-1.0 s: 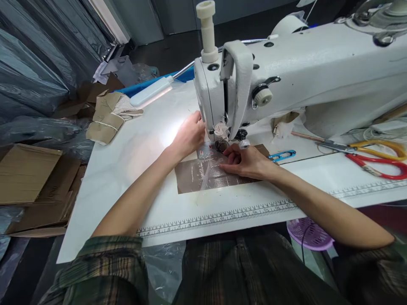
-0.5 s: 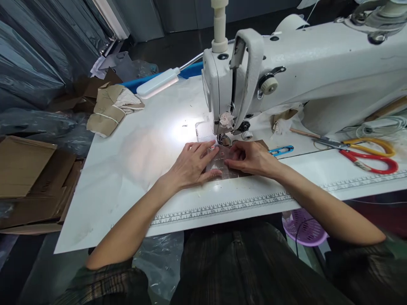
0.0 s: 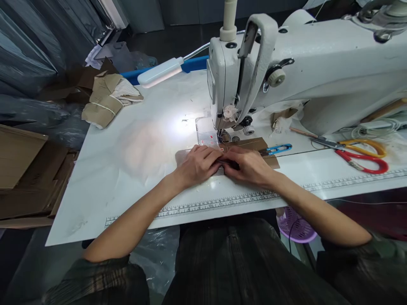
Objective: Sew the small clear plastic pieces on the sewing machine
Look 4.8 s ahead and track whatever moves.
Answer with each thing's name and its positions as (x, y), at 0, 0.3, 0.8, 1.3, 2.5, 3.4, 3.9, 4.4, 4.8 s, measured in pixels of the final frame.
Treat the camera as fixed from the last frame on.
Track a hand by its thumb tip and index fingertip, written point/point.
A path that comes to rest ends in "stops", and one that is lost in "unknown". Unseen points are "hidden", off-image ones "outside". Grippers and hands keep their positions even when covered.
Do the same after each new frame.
small clear plastic piece: (220, 161) (221, 158) (223, 158) (222, 156) (220, 158) (219, 152) (218, 148) (219, 149) (219, 152)
left hand: (221, 163)/(224, 157) (218, 163)/(218, 164) (217, 162)/(219, 164) (219, 164)/(219, 164) (217, 158)/(218, 153) (217, 150)/(218, 143) (216, 151)/(220, 143) (217, 151)/(219, 143) (215, 154)/(218, 155)
right hand: (227, 165)/(221, 163) (232, 154)/(223, 151) (229, 158)/(220, 154) (240, 146)/(229, 144) (234, 165)/(222, 163) (231, 158)/(220, 154) stops

